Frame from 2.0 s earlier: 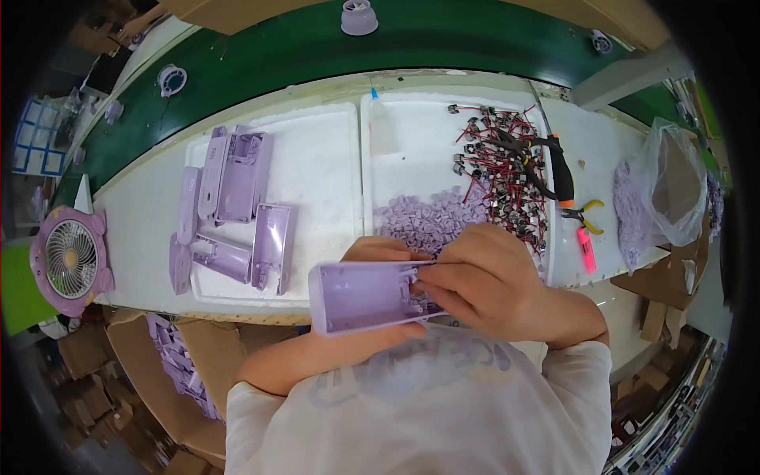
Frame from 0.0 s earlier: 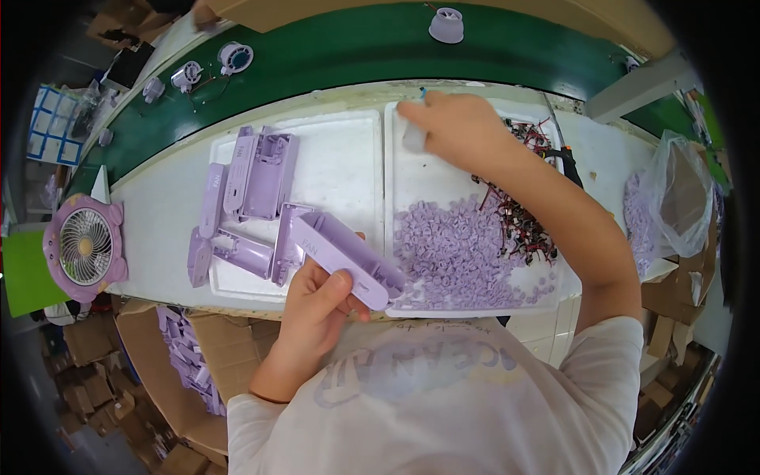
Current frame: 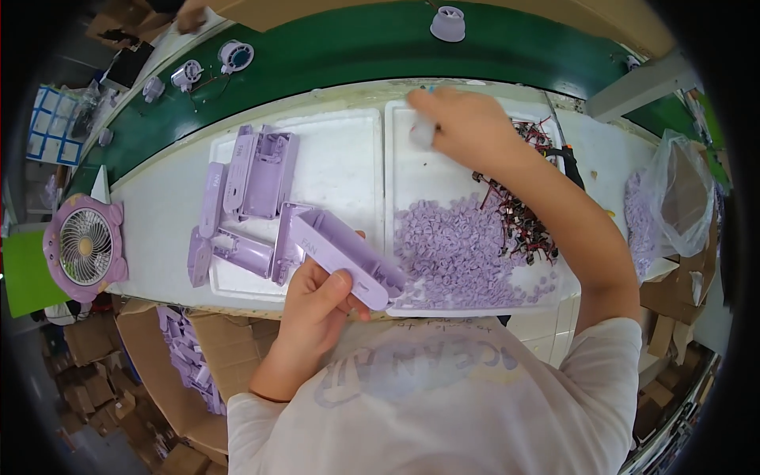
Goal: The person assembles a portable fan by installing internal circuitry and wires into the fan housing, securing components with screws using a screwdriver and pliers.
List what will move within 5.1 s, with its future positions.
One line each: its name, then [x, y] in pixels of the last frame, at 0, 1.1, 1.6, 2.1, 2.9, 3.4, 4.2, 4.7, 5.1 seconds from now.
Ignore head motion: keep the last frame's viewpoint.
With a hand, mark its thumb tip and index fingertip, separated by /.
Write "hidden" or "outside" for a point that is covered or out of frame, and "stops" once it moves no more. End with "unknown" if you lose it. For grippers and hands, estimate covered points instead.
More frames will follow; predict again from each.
purple fan housing shell: [347, 258] [381, 252] [379, 251] [362, 258] [365, 258] [399, 258] [410, 242] stops
glue bottle with blue tip: [423, 126] [497, 248] [493, 258] [478, 146] [407, 142] stops
small component with red wires: hidden hidden hidden hidden hidden hidden [448, 214] [419, 211] [415, 208]
left hand: [341, 270]/[359, 238] [379, 299]/[383, 230] [376, 295]/[377, 223] [376, 301]/[352, 223] [308, 257]/[332, 245] [366, 257]/[372, 249] [392, 237]/[393, 210] [380, 231]/[392, 208] [384, 232]/[397, 211]
right hand: [435, 126]/[420, 106] [446, 291]/[438, 256] [443, 295]/[438, 265] [441, 160]/[443, 134] [494, 179]/[496, 172] [491, 186]/[493, 179] [450, 230]/[447, 214] [433, 221]/[427, 190] [431, 221]/[421, 197]

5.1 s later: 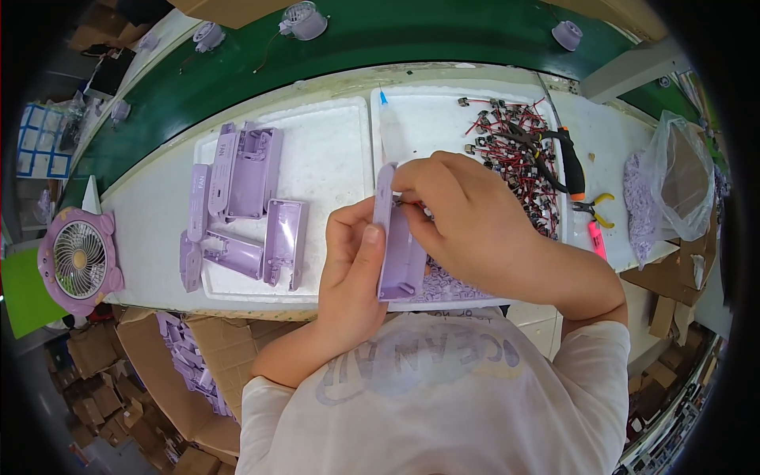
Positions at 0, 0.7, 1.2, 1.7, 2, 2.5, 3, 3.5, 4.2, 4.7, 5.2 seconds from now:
purple fan housing shell: [400, 241] [393, 232] [397, 238] [393, 232] [395, 215] [476, 42] [534, 49] stops
purple fan housing shell: [285, 241] [285, 241] [285, 241] [285, 241] [285, 241] [291, 242] [264, 251] [357, 284] [364, 283] [365, 274] [354, 269]
left hand: [372, 226]/[385, 203] [365, 211]/[376, 194] [366, 214]/[376, 198] [359, 211]/[381, 200] [351, 205]/[379, 186] [311, 270]/[280, 239] [267, 280]/[204, 240] [321, 278]/[335, 223] [317, 264]/[375, 237] [325, 249]/[370, 209] [319, 225]/[376, 214]
right hand: [421, 211]/[408, 187] [419, 204]/[404, 180] [405, 203]/[395, 184] [409, 203]/[403, 184] [418, 279]/[410, 249] [477, 55]/[483, 52] [476, 97]/[474, 95] [448, 141]/[452, 133] [533, 149]/[537, 145] [597, 200]/[598, 197] [586, 184]/[587, 170]

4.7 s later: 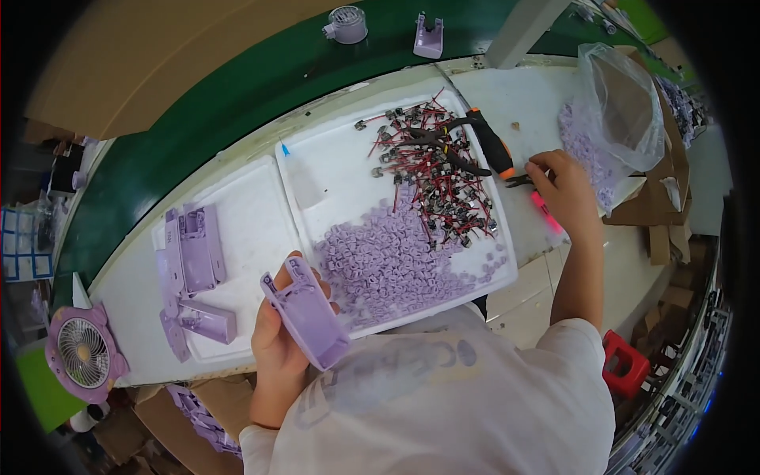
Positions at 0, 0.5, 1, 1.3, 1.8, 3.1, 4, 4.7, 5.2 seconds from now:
purple fan housing shell: [308, 315] [301, 311] [284, 314] [284, 305] [281, 318] [229, 335] [252, 331] [262, 327] [212, 332]
black and orange screwdriver: [484, 135] [490, 133] [518, 113] [440, 259] [412, 284] [377, 327] [377, 308] [375, 306] [473, 272]
left hand: [262, 304]/[300, 254] [257, 283]/[308, 257] [254, 285]/[288, 270] [251, 279]/[288, 263] [262, 304]/[292, 279] [228, 327]/[216, 294] [262, 316]/[248, 302] [261, 309]/[252, 300] [201, 322]/[223, 304]
right hand: [535, 167]/[537, 163] [517, 155]/[516, 140] [523, 136]/[509, 128] [484, 264]/[462, 231] [455, 289]/[431, 271] [397, 338]/[364, 304] [392, 318]/[363, 292] [390, 322]/[365, 296] [497, 280]/[465, 254]

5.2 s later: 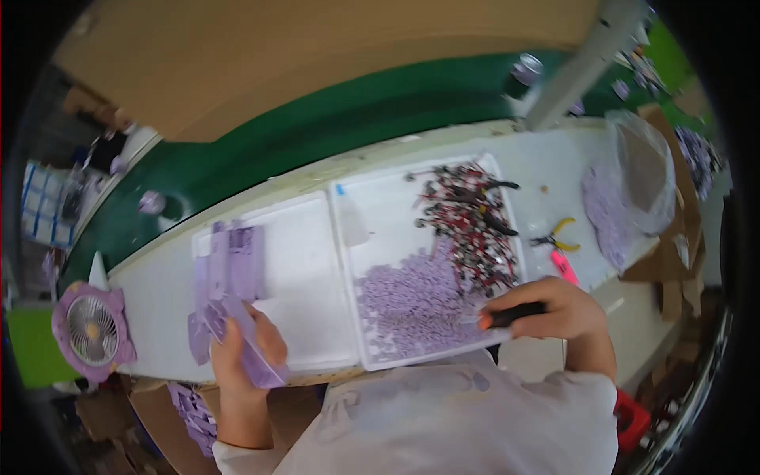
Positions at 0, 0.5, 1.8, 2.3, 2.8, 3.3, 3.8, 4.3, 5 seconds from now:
purple fan housing shell: [247, 343] [326, 341] [362, 342] [369, 342] [387, 347] [394, 356] [386, 340] [353, 342] [368, 347]
black and orange screwdriver: [496, 318] [538, 176] [522, 188] stops
black bent-nose pliers: [481, 199] [481, 199] [481, 199] [481, 199] [481, 199] [481, 199] [481, 199] [476, 197] [474, 215]
left hand: [240, 333]/[263, 320] [289, 322]/[333, 303] [351, 345]/[361, 299] [354, 344]/[372, 296] [408, 379]/[381, 315] [413, 375]/[382, 327] [405, 362]/[371, 319] [340, 339]/[346, 302] [348, 350]/[361, 303]
right hand: [514, 328]/[489, 303] [546, 197]/[544, 176] [415, 265]/[408, 257] [408, 312]/[396, 302] [395, 338]/[396, 329] [397, 342]/[406, 329] [389, 325]/[395, 310] [492, 205]/[502, 200] [489, 229]/[502, 233]

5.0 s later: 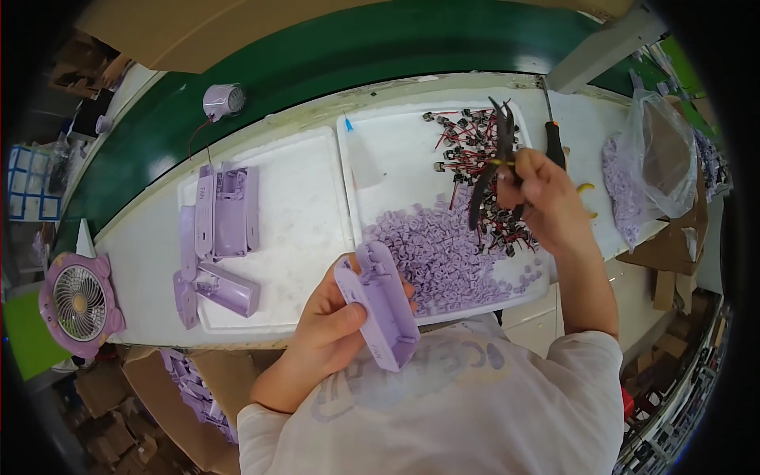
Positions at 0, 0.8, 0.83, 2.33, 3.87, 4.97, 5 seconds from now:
purple fan housing shell: [380, 306] [397, 309] [397, 311] [387, 298] [374, 309] [376, 329] [377, 328]
black bent-nose pliers: [501, 164] [414, 233] [418, 225] [445, 268] [431, 283] [432, 307] [433, 308]
left hand: [358, 311]/[371, 255] [375, 323]/[388, 249] [377, 326]/[391, 252] [399, 339]/[376, 268] [392, 342]/[349, 278] [395, 350]/[356, 317] [395, 350]/[358, 322]
right hand: [519, 181]/[529, 187] [444, 277]/[432, 237] [444, 273]/[435, 234] [479, 284]/[442, 243] [466, 300]/[434, 254] [470, 314]/[432, 283] [471, 315]/[433, 284]

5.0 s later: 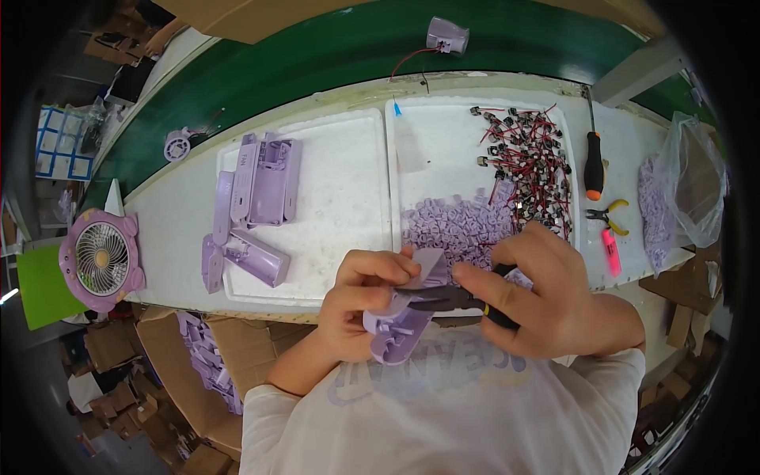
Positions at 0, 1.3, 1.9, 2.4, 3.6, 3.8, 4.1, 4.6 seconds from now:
purple fan housing shell: [404, 311] [396, 274] [394, 272] [396, 260] [391, 263] [393, 261] [386, 258] [407, 256]
black bent-nose pliers: [463, 297] [442, 255] [444, 252] [451, 237] [428, 233] [431, 233] [427, 232] [447, 227]
left hand: [417, 337]/[387, 300] [396, 295]/[365, 230] [399, 289]/[382, 236] [397, 278]/[381, 225] [371, 283]/[359, 224] [371, 271]/[355, 209] [377, 279]/[352, 216] [391, 280]/[374, 217]
right hand: [497, 311]/[466, 272] [467, 276]/[454, 240] [466, 268]/[454, 235] [468, 255]/[475, 231] [449, 252]/[451, 228] [454, 248]/[452, 225] [450, 248]/[448, 225] [470, 249]/[461, 227]

